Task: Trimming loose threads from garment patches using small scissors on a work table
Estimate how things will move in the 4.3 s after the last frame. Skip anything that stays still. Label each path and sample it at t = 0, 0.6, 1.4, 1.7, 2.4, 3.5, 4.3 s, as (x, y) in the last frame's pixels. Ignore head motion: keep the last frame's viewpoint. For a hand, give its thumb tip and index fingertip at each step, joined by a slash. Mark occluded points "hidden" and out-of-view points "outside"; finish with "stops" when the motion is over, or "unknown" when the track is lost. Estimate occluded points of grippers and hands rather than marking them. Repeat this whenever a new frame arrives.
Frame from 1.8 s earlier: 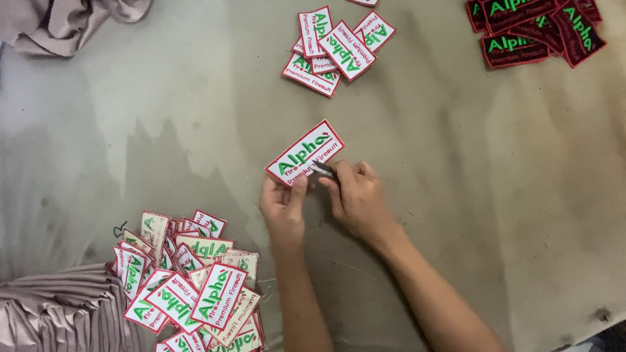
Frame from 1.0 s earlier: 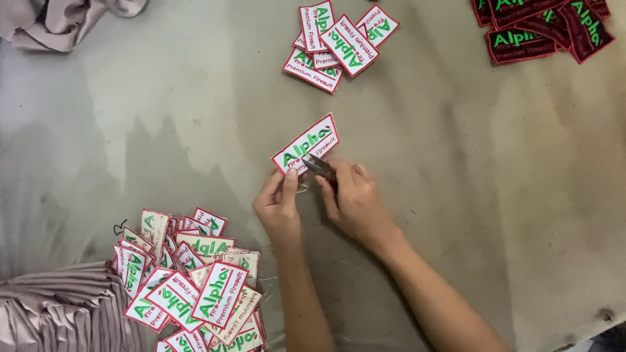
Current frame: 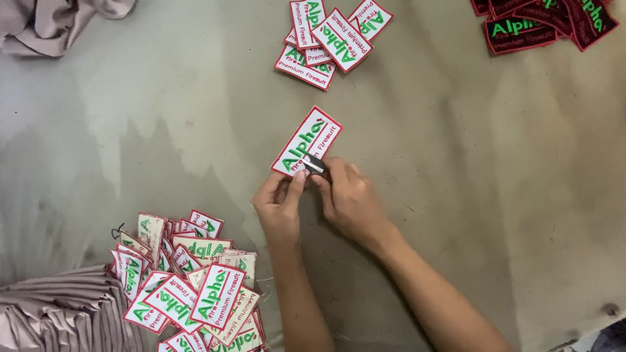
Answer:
small dark thread snips: (317, 166) (314, 170) (364, 161) (364, 163) (320, 164) (315, 170) (329, 160)
white Alpha patch with red border: (307, 143) (304, 145) (302, 160) (305, 157) (283, 157) (282, 158) (274, 158)
left hand: (301, 173)/(301, 166) (297, 173)/(298, 164) (307, 175)/(303, 164) (326, 177)/(323, 176) (289, 171)/(294, 170) (287, 173)/(294, 175) (270, 174)/(280, 172)
right hand: (316, 176)/(322, 166) (313, 176)/(318, 174) (332, 156)/(328, 161) (335, 153)/(332, 160) (319, 171)/(327, 161) (314, 176)/(324, 170) (323, 167)/(334, 159)

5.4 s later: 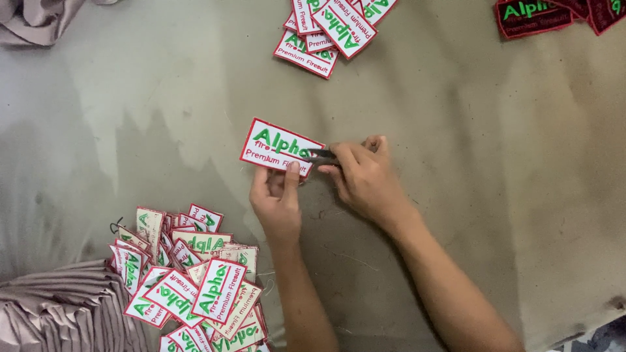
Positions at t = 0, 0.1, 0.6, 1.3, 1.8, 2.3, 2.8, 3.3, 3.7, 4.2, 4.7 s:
small dark thread snips: (323, 156) (325, 153) (320, 164) (301, 180) (314, 157) (336, 142) (367, 148) (319, 159) stops
white Alpha patch with red border: (282, 149) (282, 150) (262, 147) (260, 146) (261, 151) (261, 151) (273, 151) stops
left hand: (296, 164)/(282, 153) (298, 163)/(284, 152) (273, 164)/(260, 165) (275, 163)/(261, 163) (276, 159)/(260, 155) (273, 161)/(258, 154) (285, 166)/(266, 155) (282, 164)/(267, 155) (280, 165)/(267, 158) (274, 164)/(258, 158) (282, 163)/(263, 156)
right hand: (318, 165)/(329, 153) (322, 162)/(332, 154) (317, 171)/(329, 166) (304, 184)/(318, 182) (315, 167)/(320, 158) (333, 151)/(336, 136) (347, 149)/(345, 141) (317, 166)/(327, 153) stops

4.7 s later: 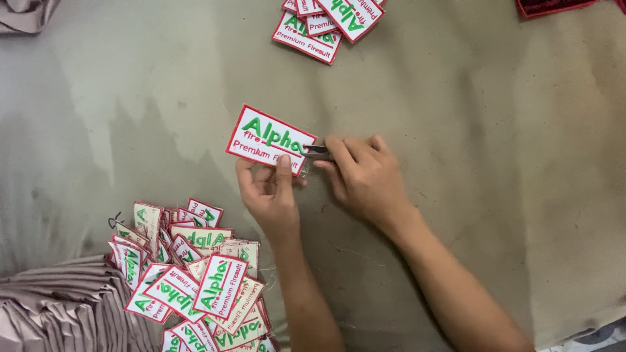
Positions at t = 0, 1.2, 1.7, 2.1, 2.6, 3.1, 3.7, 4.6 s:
small dark thread snips: (319, 153) (326, 149) (324, 150) (331, 144) (322, 151) (325, 150) (323, 148) (355, 151)
white Alpha patch with red border: (272, 141) (270, 142) (274, 144) (268, 145) (273, 155) (269, 156) (276, 154) (307, 157)
left hand: (282, 156)/(263, 149) (283, 154)/(262, 143) (284, 156)/(265, 145) (283, 157)/(263, 148) (297, 164)/(277, 155) (292, 164)/(276, 155) (297, 163)/(281, 154) (307, 158)/(299, 155)
right hand: (317, 161)/(326, 147) (319, 155)/(331, 147) (320, 156)/(329, 148) (326, 152)/(334, 144) (318, 159)/(328, 154) (324, 157)/(332, 159) (324, 155)/(330, 155) (333, 151)/(346, 162)

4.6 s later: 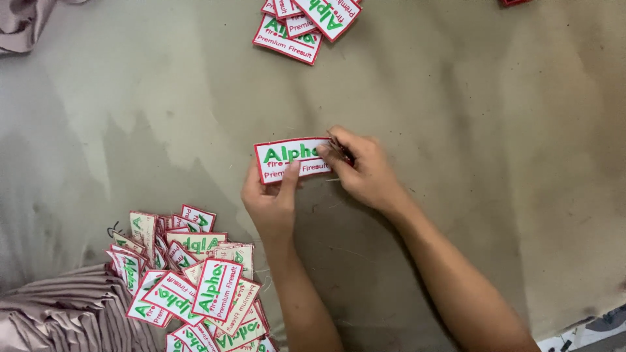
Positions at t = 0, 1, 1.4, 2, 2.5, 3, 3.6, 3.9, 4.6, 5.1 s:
small dark thread snips: (341, 151) (304, 157) (305, 156) (303, 157) (303, 159) (309, 155) (307, 155) (304, 158) stops
white Alpha patch with red border: (294, 159) (281, 153) (283, 154) (284, 155) (283, 157) (280, 155) (278, 156) (278, 159) (276, 161) (271, 160)
left hand: (294, 160)/(287, 158) (280, 158)/(271, 154) (283, 162)/(275, 159) (286, 164)/(276, 159) (280, 167)/(272, 159) (275, 165)/(264, 156) (274, 168)/(262, 157) (276, 170)/(264, 160) (274, 170)/(262, 160) (267, 170)/(257, 159)
right hand: (320, 151)/(333, 162) (301, 163)/(303, 153) (303, 162)/(304, 152) (303, 165)/(308, 157) (305, 164)/(305, 159) (302, 163)/(306, 152) (303, 162)/(307, 151) (302, 165)/(306, 156) (303, 168)/(309, 165) (298, 169)/(305, 160)

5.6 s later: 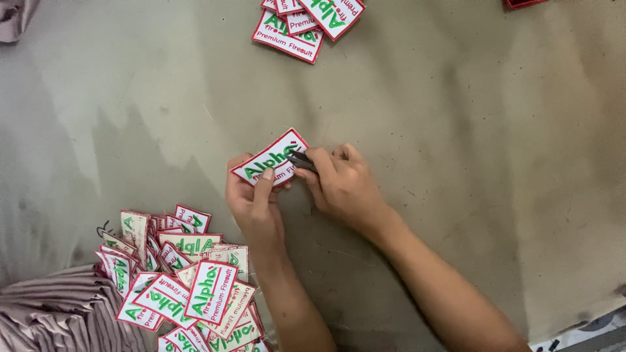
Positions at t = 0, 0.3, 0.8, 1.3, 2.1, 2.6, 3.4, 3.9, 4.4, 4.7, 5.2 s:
small dark thread snips: (303, 161) (305, 161) (306, 160) (300, 162) (336, 144) (441, 70) (400, 141) (377, 136) stops
white Alpha patch with red border: (271, 160) (273, 160) (276, 159) (274, 162) (285, 143) (376, 35) outside stops
white Alpha patch with red border: (192, 219) (192, 219) (192, 219) (192, 219) (192, 219) (192, 219) (192, 219) (192, 219) (170, 226) (233, 184) (324, 136)
left hand: (269, 171)/(256, 160) (269, 171)/(260, 161) (270, 169)/(261, 156) (271, 171)/(262, 163) (272, 153)/(283, 152) (265, 154)/(278, 144) (278, 154)/(284, 145) (197, 228)/(175, 207) (199, 218)/(162, 202) (206, 191)/(204, 197) (298, 159)/(301, 145)
right hand: (298, 169)/(304, 159) (297, 169)/(305, 159) (300, 171)/(308, 162) (300, 169)/(308, 167) (315, 143)/(318, 143) (410, 72)/(409, 63) (380, 142)/(382, 137) (372, 143)/(374, 142) (369, 139)/(375, 146) (363, 139)/(367, 145) (349, 142)/(348, 148)

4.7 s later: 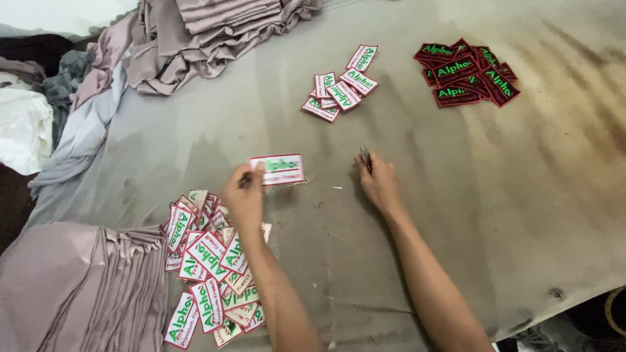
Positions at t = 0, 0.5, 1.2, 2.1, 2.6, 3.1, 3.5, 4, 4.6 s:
small dark thread snips: (367, 159) (366, 158) (370, 161) (225, 205) (246, 219) (385, 153) (375, 149) (365, 150) (358, 155)
white Alpha patch with red border: (277, 170) (335, 156) (339, 158) (350, 97) stops
white Alpha patch with red border: (238, 253) (238, 253) (238, 253) (238, 253) (238, 246) (354, 163) (341, 153) (333, 153) (330, 159)
left hand: (263, 166)/(259, 172) (318, 158)/(321, 158) (333, 164)/(335, 169) (325, 173)/(326, 168) (325, 172)/(328, 166) (321, 162)/(334, 160) (330, 167)/(316, 148) (333, 167)/(332, 161) (317, 158)/(316, 163)
right hand: (358, 158)/(361, 166) (350, 156)/(349, 162) (357, 159)/(355, 164) (220, 207)/(223, 203) (250, 226)/(243, 219) (370, 148)/(371, 148) (359, 141)/(360, 143) (348, 140)/(348, 143) (344, 148)/(346, 145)

